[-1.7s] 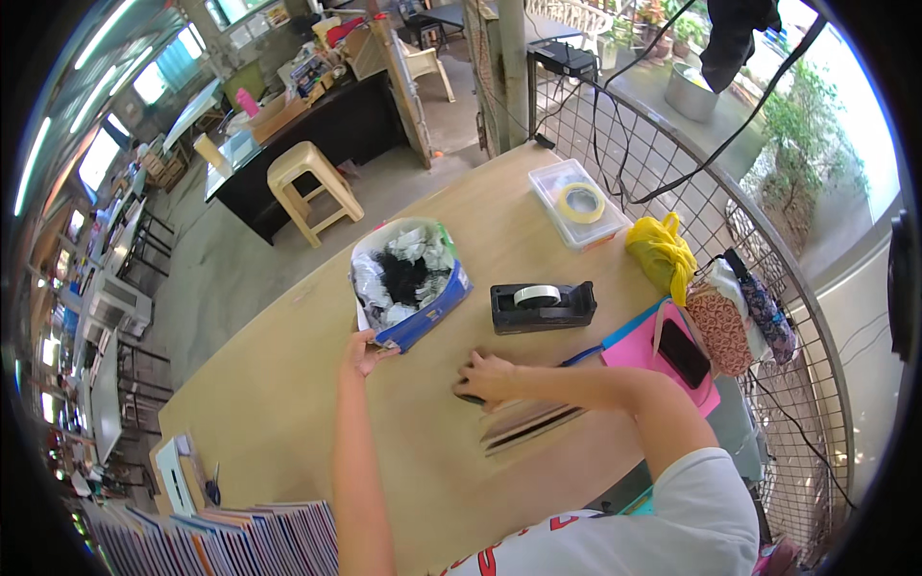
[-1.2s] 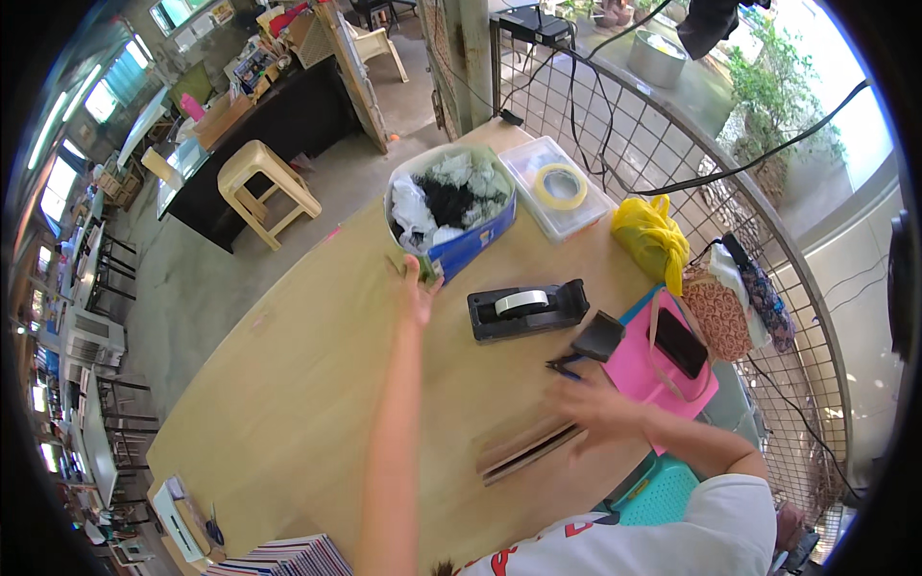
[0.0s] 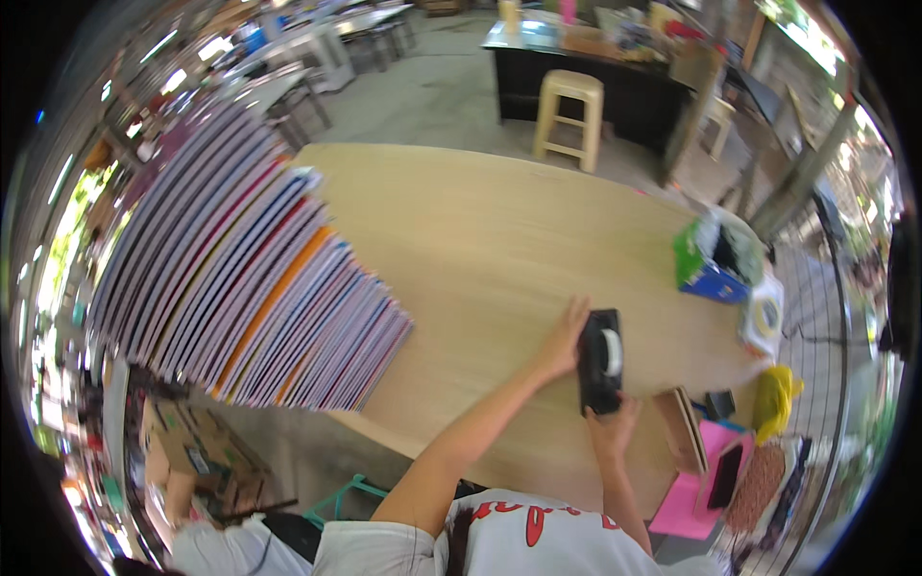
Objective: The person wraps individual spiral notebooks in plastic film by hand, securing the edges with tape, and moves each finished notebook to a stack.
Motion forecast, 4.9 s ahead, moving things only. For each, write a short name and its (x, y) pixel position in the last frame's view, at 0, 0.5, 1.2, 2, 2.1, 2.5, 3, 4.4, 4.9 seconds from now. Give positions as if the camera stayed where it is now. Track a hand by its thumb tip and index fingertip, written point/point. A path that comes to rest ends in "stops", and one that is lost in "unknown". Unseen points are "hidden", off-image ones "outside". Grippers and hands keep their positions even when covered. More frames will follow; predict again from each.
tall stack of spiral notebooks: (252, 281) (252, 281) (292, 257) (303, 214) (305, 210) (311, 197) (247, 224) stops
clear plastic film sheets: hidden (231, 290) (231, 290) (231, 290) (231, 290) (231, 290) (231, 290) (222, 283) (167, 263)
left hand: (577, 342)/(587, 299) (271, 393)/(284, 382) (309, 295)/(347, 299) (276, 274)/(315, 271) (275, 271)/(312, 268) (266, 260)/(298, 259) (182, 283)/(194, 262) (221, 289)/(216, 279) (150, 304)/(147, 286)
right hand: (591, 414)/(620, 392) (427, 335)/(434, 335) (413, 310)/(435, 313) (391, 304)/(412, 306) (388, 302)/(408, 304) (377, 299)/(394, 300) (326, 314)/(338, 310) (254, 274)/(255, 266) (198, 306)/(206, 294)

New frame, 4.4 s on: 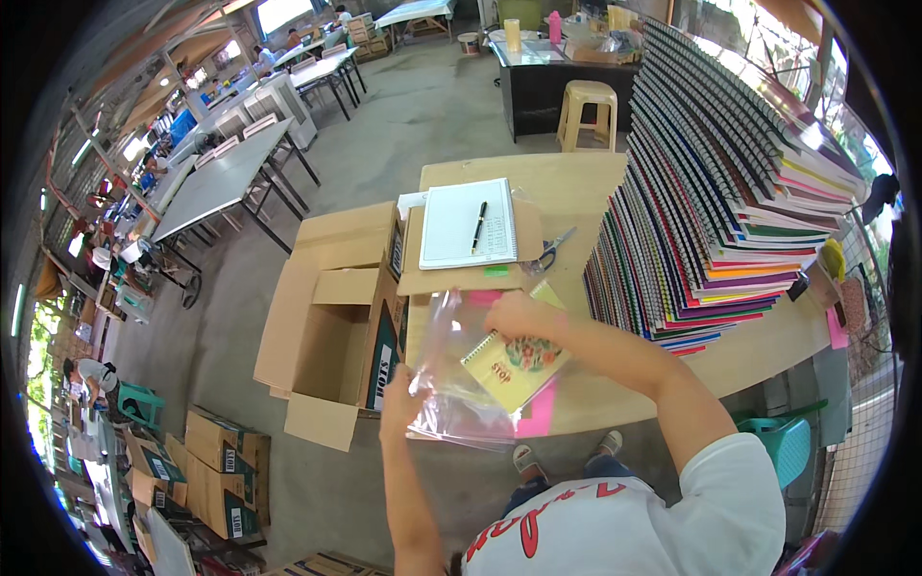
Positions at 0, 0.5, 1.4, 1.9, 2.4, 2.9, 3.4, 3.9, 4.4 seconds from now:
clear plastic film sheets: (458, 374) (438, 366) hidden (732, 296) (755, 292) (781, 296) (743, 291) (737, 295) (740, 304)
small yellow floral notebook: (519, 354) (551, 344) (551, 344) hidden hidden hidden hidden hidden hidden
left hand: (431, 390)/(410, 380) (381, 489)/(341, 456) (740, 414)/(749, 372) (761, 364)/(754, 331) (757, 349)/(760, 332) (760, 302)/(760, 306) (700, 292)/(690, 282) (732, 270)/(732, 252) (721, 259)/(717, 253)
right hand: (505, 338)/(489, 329) (498, 423)/(470, 400) unknown

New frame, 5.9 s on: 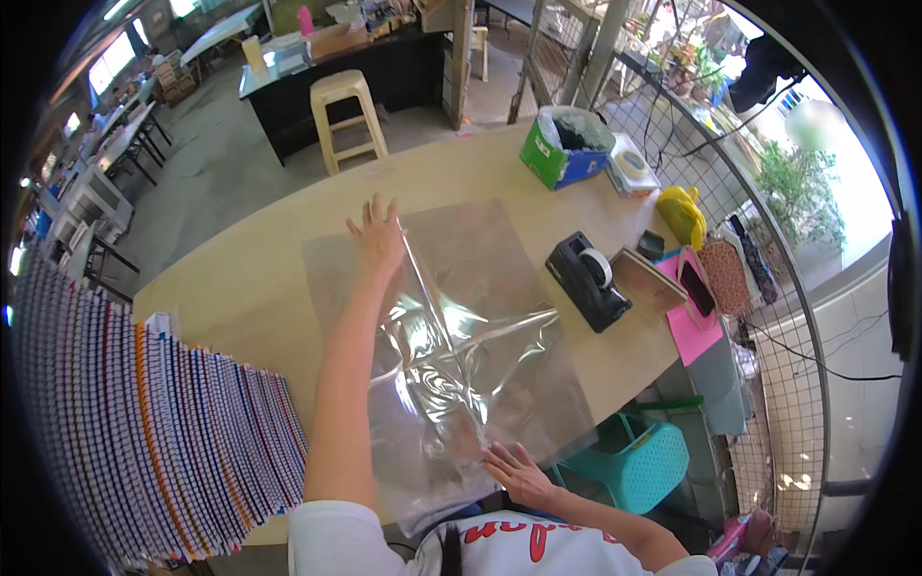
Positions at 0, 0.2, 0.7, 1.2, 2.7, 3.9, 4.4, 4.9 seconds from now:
bundle of spiral notebooks with a blue cover: hidden hidden hidden hidden hidden (487, 380) (468, 371) (464, 368)
left hand: (400, 231)/(395, 206) (463, 350)/(453, 317) (488, 409)/(472, 367) (450, 453)/(394, 440) unknown
right hand: (506, 481)/(485, 464) (506, 483)/(481, 463) outside unknown

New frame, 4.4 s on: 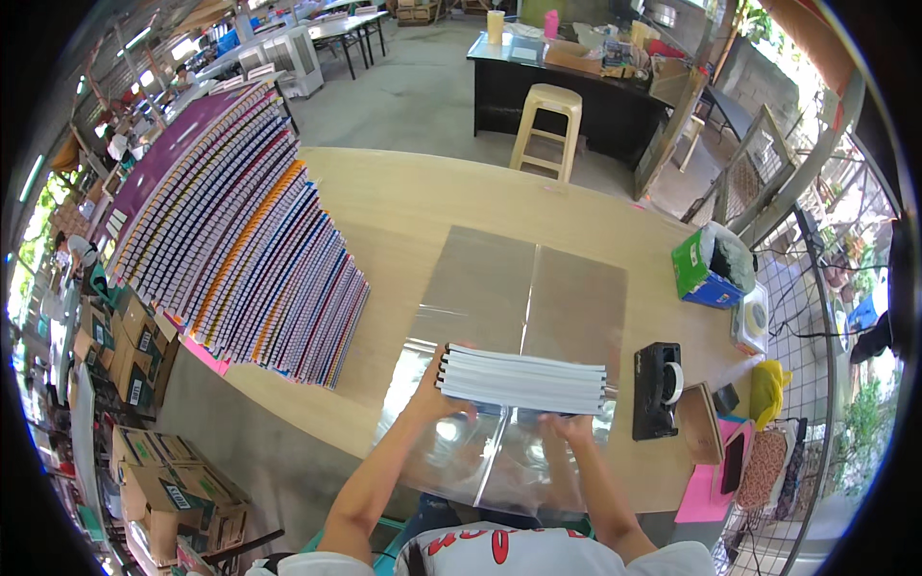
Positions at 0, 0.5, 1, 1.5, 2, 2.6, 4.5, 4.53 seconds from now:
tall stack of spiral notebooks: (245, 245) (245, 245) (245, 245) (245, 245) (245, 245) (270, 246) (295, 181) (295, 181)
bundle of spiral notebooks with a blue cover: (521, 382) (517, 382) (519, 374) (505, 369) stops
small yellow floral notebook: (216, 309) (216, 309) (216, 309) (216, 309) (216, 309) (216, 309) (196, 305) (198, 304)
pink paper sheets: (207, 337) (207, 337) (207, 337) (207, 337) (207, 337) (207, 337) (212, 312) (213, 311)
left hand: (470, 411)/(463, 344) (472, 415)/(464, 356) (491, 402)/(485, 392) (482, 398)/(479, 402) (263, 389)/(288, 388) (268, 348)/(291, 337) (247, 334)/(239, 308) (246, 332)/(241, 309)
right hand: (529, 431)/(557, 368) (539, 411)/(552, 390) (548, 315)/(563, 314) (502, 329)/(517, 316) (386, 340)/(380, 347) (386, 315)/(384, 316) (357, 346)/(370, 342) (354, 349)/(367, 345)

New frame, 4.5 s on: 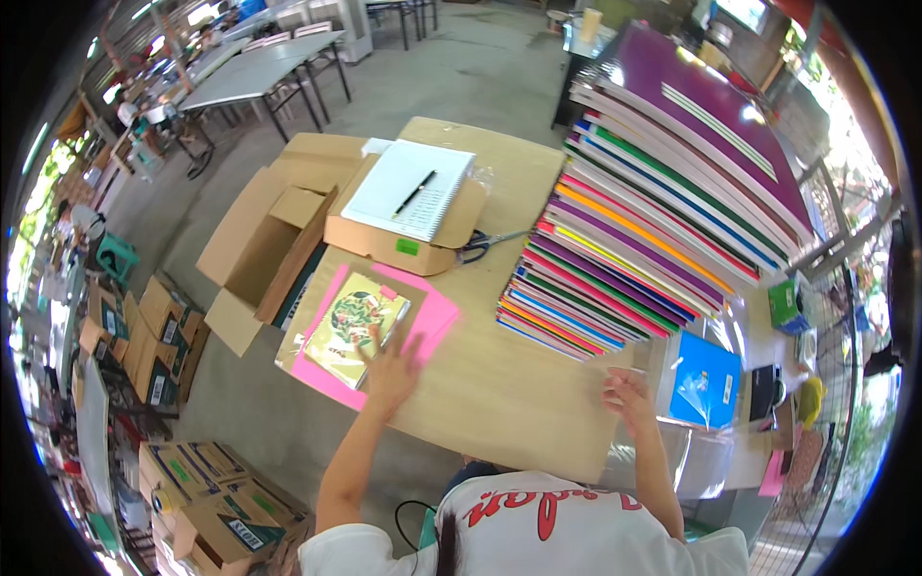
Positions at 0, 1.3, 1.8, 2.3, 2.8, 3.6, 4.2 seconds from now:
single clear plastic film sheet: hidden (706, 385) (702, 386) (695, 388) (722, 395) (702, 385) (694, 365)
left hand: (411, 356)/(404, 325) (658, 478)/(667, 469) (631, 380)/(624, 396) (616, 386)/(609, 394) (674, 489)/(703, 455) (637, 387)/(635, 376) (706, 438)/(717, 413)
right hand: (617, 382)/(614, 374) (726, 473)/(725, 467) (732, 473)/(731, 471) (727, 478)/(728, 474) (740, 466)/(741, 462) (749, 395)/(748, 392) (710, 307)/(708, 305)

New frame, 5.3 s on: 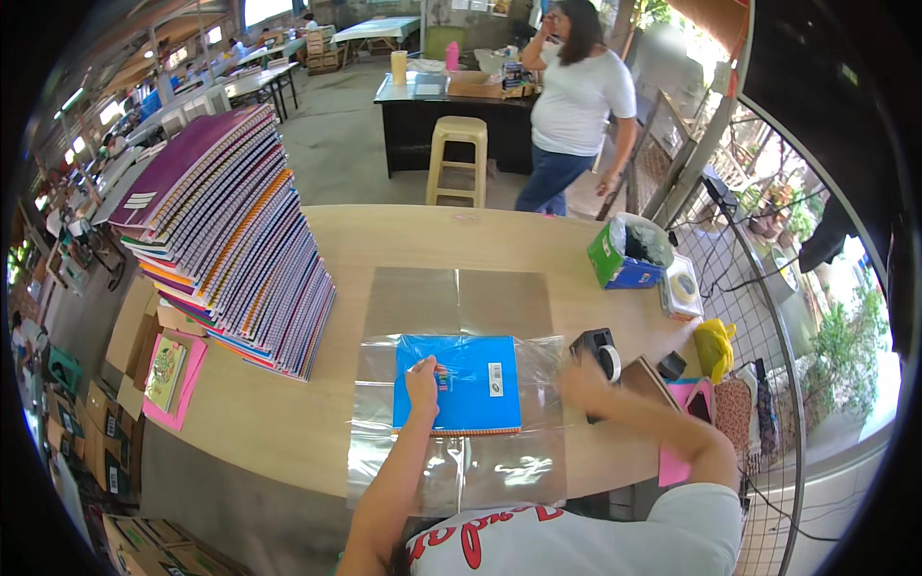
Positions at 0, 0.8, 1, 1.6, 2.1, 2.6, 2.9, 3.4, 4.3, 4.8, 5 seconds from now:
black tape dispenser: (596, 363) (596, 363) (596, 363) (596, 363) (596, 363) (596, 363) (596, 363) (599, 375) (601, 386) stops
left hand: (432, 357)/(440, 364) (470, 410)/(448, 387) (475, 413)/(438, 390) (469, 406)/(433, 386) (474, 445)/(475, 418) (454, 448)/(454, 430) (451, 433)/(457, 406) (460, 444)/(470, 419) (463, 448)/(468, 419) (436, 440)/(436, 409) (433, 437)/(440, 407)
right hand: (565, 377)/(565, 371) (468, 396)/(458, 382) (467, 396)/(460, 388) (466, 407)/(460, 404) (469, 410)/(461, 403) (465, 428)/(464, 409) (465, 437)/(465, 408) (624, 394)/(627, 397) (558, 424)/(555, 428) (455, 411)/(457, 408) (451, 413)/(469, 407)

